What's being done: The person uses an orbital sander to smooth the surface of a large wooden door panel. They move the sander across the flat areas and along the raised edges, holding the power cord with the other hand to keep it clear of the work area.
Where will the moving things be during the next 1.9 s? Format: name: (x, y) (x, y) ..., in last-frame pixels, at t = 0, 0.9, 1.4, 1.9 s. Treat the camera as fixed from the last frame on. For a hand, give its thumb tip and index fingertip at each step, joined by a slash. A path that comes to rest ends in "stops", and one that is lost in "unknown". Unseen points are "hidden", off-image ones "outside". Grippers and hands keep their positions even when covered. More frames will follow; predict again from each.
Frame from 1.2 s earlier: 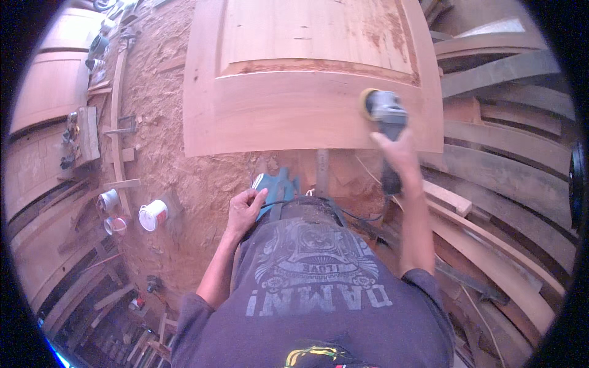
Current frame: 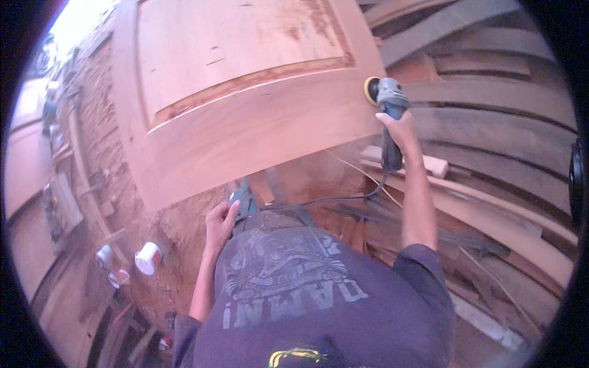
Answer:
gray and blue power sander with yellow disc: (392, 112) (289, 124) (394, 112) (190, 136)
black power cord: (308, 201) (259, 205) (303, 199) (232, 206)
left hand: (237, 203)/(236, 215) (202, 206)/(205, 218) (234, 201)/(233, 213) (196, 218)/(200, 229)
right hand: (380, 117)/(385, 115) (279, 138)/(298, 115) (380, 114)/(387, 112) (188, 154)/(201, 125)

